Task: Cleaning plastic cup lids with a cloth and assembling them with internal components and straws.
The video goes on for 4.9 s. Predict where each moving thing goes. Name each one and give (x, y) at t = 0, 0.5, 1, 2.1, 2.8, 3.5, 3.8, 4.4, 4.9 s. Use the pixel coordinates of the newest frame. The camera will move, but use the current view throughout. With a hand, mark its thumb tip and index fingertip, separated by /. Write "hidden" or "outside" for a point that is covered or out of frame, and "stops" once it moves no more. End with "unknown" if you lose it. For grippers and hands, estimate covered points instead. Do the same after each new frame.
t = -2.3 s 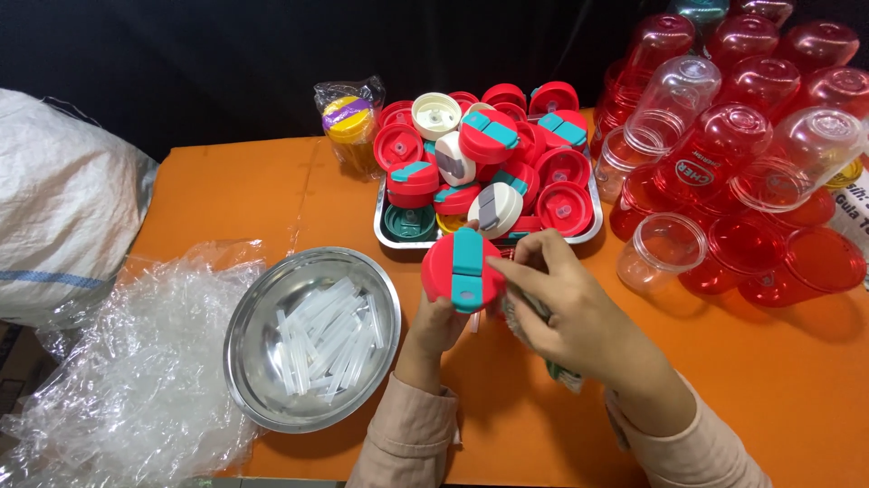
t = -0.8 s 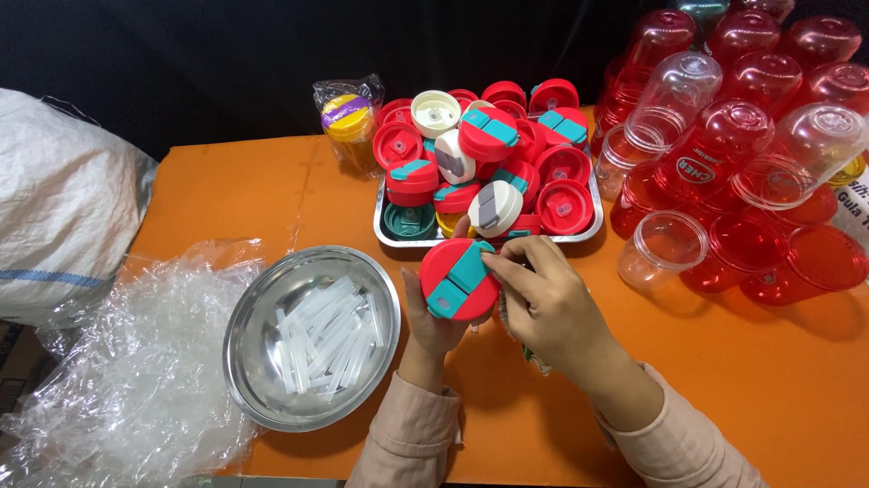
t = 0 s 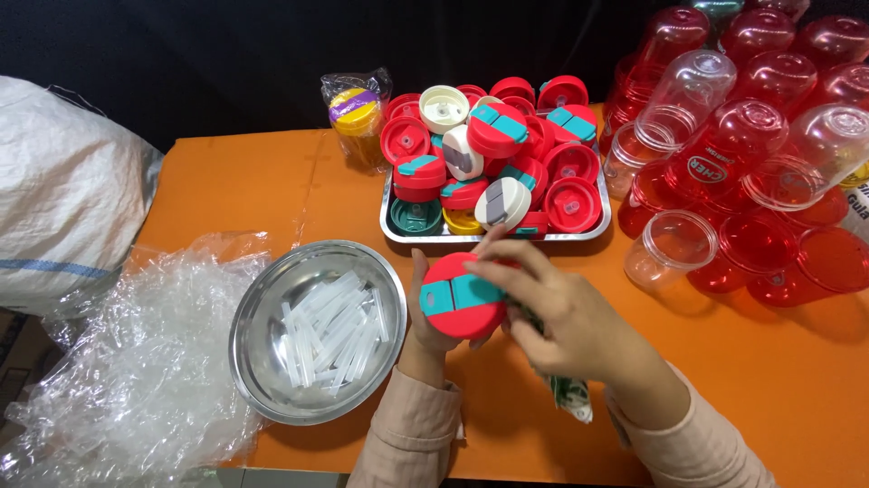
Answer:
red lid with teal flip tab: (462, 294) (474, 283) (458, 272) (469, 290) (460, 267) (451, 272) stops
green and white patterned cloth: (559, 371) (567, 391) (550, 376) (566, 368) (492, 307) (478, 350) (470, 363) (460, 364) (462, 363)
left hand: (398, 236)/(493, 251) (413, 253)/(499, 257) (432, 274)/(478, 250) (466, 317)/(492, 248) (428, 266)/(473, 244) (419, 276)/(437, 237) (423, 278)/(435, 234) (422, 289)/(429, 239) (409, 276)/(435, 233)
right hand: (513, 311)/(467, 266) (493, 320)/(471, 273) (478, 314)/(470, 269) (504, 301)/(493, 288) (489, 297)/(476, 285) (481, 323)/(459, 284) (463, 321)/(464, 343) (455, 333)/(428, 315) (479, 341)/(442, 292)

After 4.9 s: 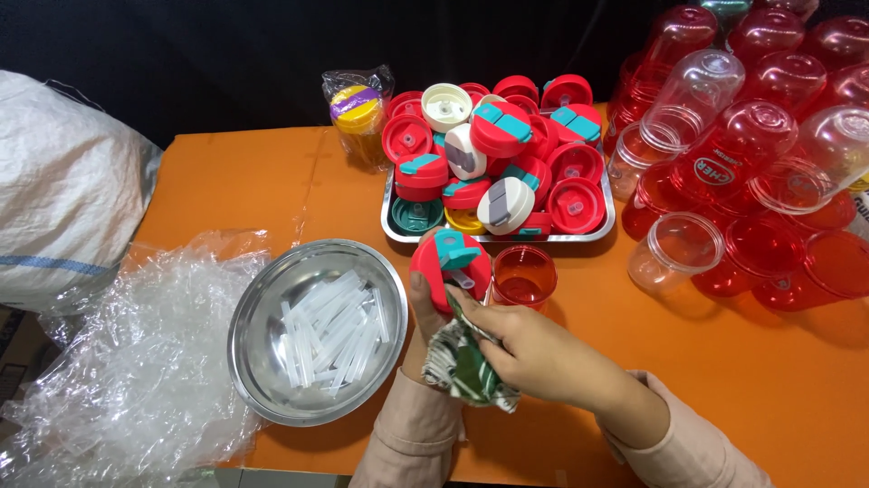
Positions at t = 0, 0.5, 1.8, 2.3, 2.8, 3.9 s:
green and white patterned cloth: (466, 361) (489, 351) (490, 344) (499, 309) (534, 336) (510, 275)
left hand: (414, 272)/(440, 230) (413, 269)/(444, 230) (417, 266)/(446, 230) (441, 267)/(460, 230) (424, 252)/(457, 227) (478, 288)/(465, 236)
right hand: (483, 339)/(446, 289) (494, 348)/(462, 297) (495, 314)/(465, 296) (507, 304)/(485, 293) (539, 303)/(497, 269) (520, 286)/(492, 281)

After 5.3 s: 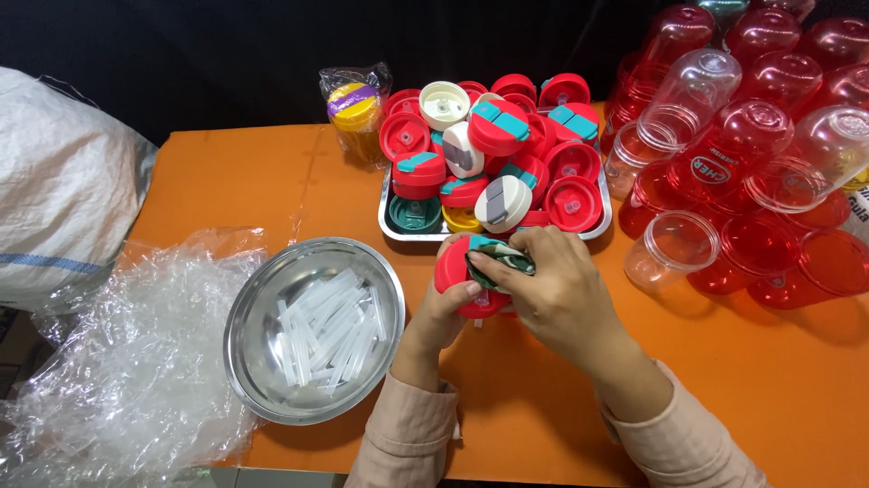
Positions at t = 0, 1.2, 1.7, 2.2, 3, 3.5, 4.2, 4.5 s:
red lid with teal flip tab: (471, 277) (465, 271) (468, 275) (464, 272) (464, 276) (455, 267) stops
green and white patterned cloth: (501, 263) (496, 253) (505, 249) (483, 246) (496, 253) (497, 256) (576, 299) (621, 326)
left hand: (479, 289)/(471, 238) (471, 268)/(465, 234) (472, 277)/(473, 246) (460, 264)/(467, 237) (450, 264)/(463, 237) (430, 255)/(454, 234) (410, 255)/(449, 232) (421, 260)/(452, 234)
right hand: (498, 276)/(477, 256) (500, 277)/(474, 247) (512, 272)/(480, 239) (495, 271)/(476, 259) (476, 290)/(473, 262) (487, 282)/(474, 260) (576, 291)/(564, 263) (550, 271)/(546, 255)

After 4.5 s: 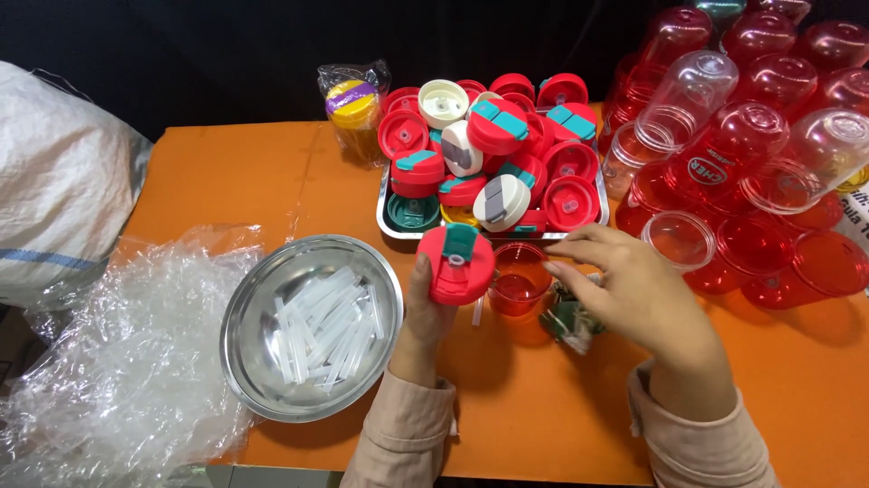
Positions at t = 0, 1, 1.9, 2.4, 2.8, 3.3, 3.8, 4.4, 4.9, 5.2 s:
red lid with teal flip tab: (455, 263) (465, 256) (485, 277) (488, 289) (491, 292) (487, 278) (453, 273) (463, 266) (425, 259) (415, 247)
translucent red cup: (519, 279) (519, 279) (519, 279) (519, 279) (519, 279) (519, 279) (513, 280) (536, 272) (545, 272) (545, 272)
short translucent straw: (478, 308) (478, 308) (478, 308) (478, 308) (478, 308) (478, 308) (478, 308) (478, 308) (478, 308) (481, 290)
left hand: (423, 256)/(454, 230) (406, 268)/(454, 221) (500, 302)/(477, 255) (517, 299)/(489, 269) (517, 302)/(491, 274) (502, 288)/(478, 262) (464, 282)/(436, 250) (461, 260)/(448, 239) (401, 243)/(392, 238) (384, 232)/(396, 237)
right hand: (553, 268)/(549, 253) (471, 291)/(469, 260) (478, 292)/(488, 252) (493, 287)/(493, 268) (500, 285)/(496, 276) (496, 286)/(496, 260) (487, 317)/(506, 230) (509, 298)/(533, 225) (492, 297)/(495, 308) (462, 314)/(478, 322)

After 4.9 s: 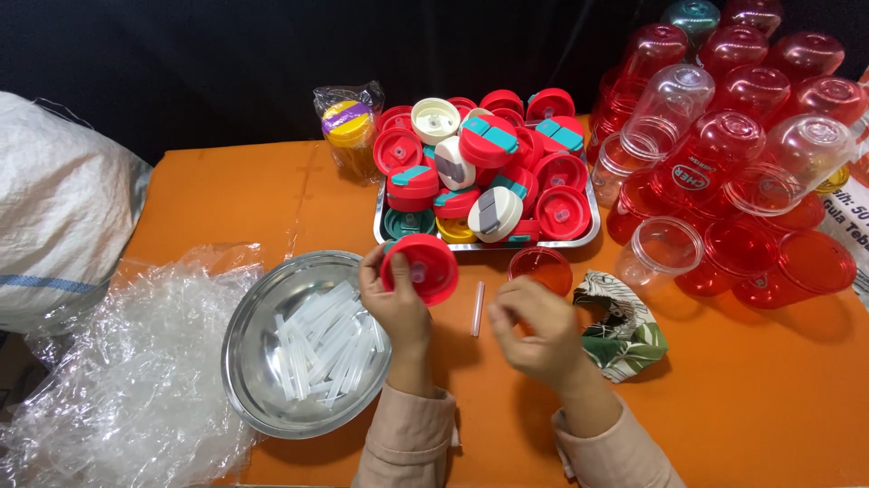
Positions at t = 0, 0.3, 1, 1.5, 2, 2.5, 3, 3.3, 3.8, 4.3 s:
red lid with teal flip tab: (420, 270) (409, 259) (394, 247) (441, 267) (457, 276) (457, 279) (458, 282) (458, 282) (438, 271) (470, 286)
short translucent straw: (478, 309) (476, 298) (448, 290) (501, 316) (491, 304) (491, 302) (503, 296) (503, 294) (436, 265) (449, 273)
left hand: (395, 255)/(386, 251) (379, 245)/(390, 250) (353, 254)/(379, 240) (393, 245)/(426, 237) (413, 252)/(449, 235) (408, 261)/(454, 240) (421, 273)/(458, 243) (426, 274)/(459, 244) (394, 249)/(430, 230) (425, 241)/(464, 236)
right hand: (487, 305)/(490, 315) (458, 323)/(475, 330) (453, 301)/(451, 303) (478, 297)/(479, 289) (471, 290)/(470, 283) (471, 293)/(470, 283) (475, 289)/(475, 279) (475, 288)/(476, 277) (485, 301)/(509, 265) (433, 322)/(494, 258)

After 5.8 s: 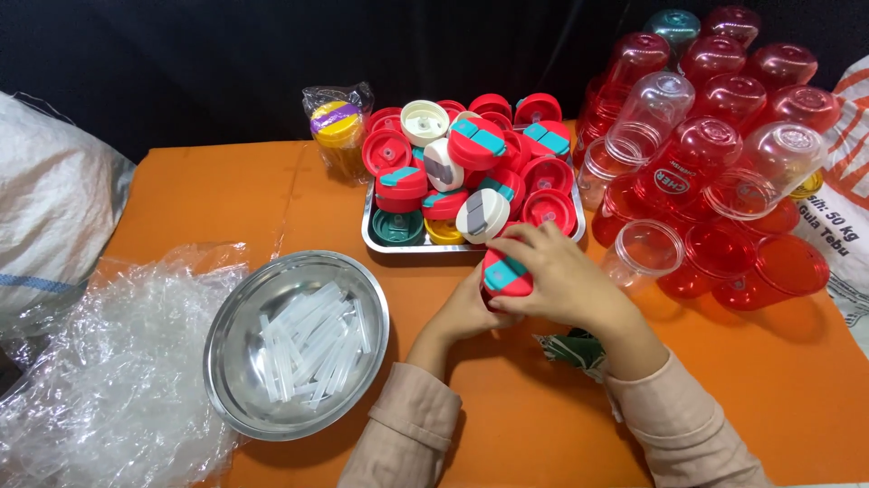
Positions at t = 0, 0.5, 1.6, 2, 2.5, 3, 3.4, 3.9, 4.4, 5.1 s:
red lid with teal flip tab: (509, 270) (509, 277) (555, 244) (547, 246) (550, 244) (545, 240) (521, 265) (518, 277) (470, 318) (474, 324)
translucent red cup: (504, 300) (499, 300) (510, 286) (510, 286) (510, 286) (509, 287) (521, 310) (502, 328) (492, 382) (488, 385)
left hand: (524, 321)/(515, 260) (492, 305)/(498, 256) (507, 292)/(497, 253) (521, 290)/(514, 281) (511, 286)/(506, 272) (545, 326)/(494, 257) (525, 316)/(506, 251) (489, 316)/(512, 271) (477, 291)/(496, 286) (489, 289)/(497, 278)
right hand: (491, 307)/(488, 246) (496, 315)/(484, 259) (528, 282)/(532, 207) (521, 273)/(528, 203) (523, 271)/(531, 201) (520, 267)/(529, 201) (501, 300)/(498, 240) (511, 315)/(487, 259) (465, 351)/(440, 307) (475, 391)/(446, 308)

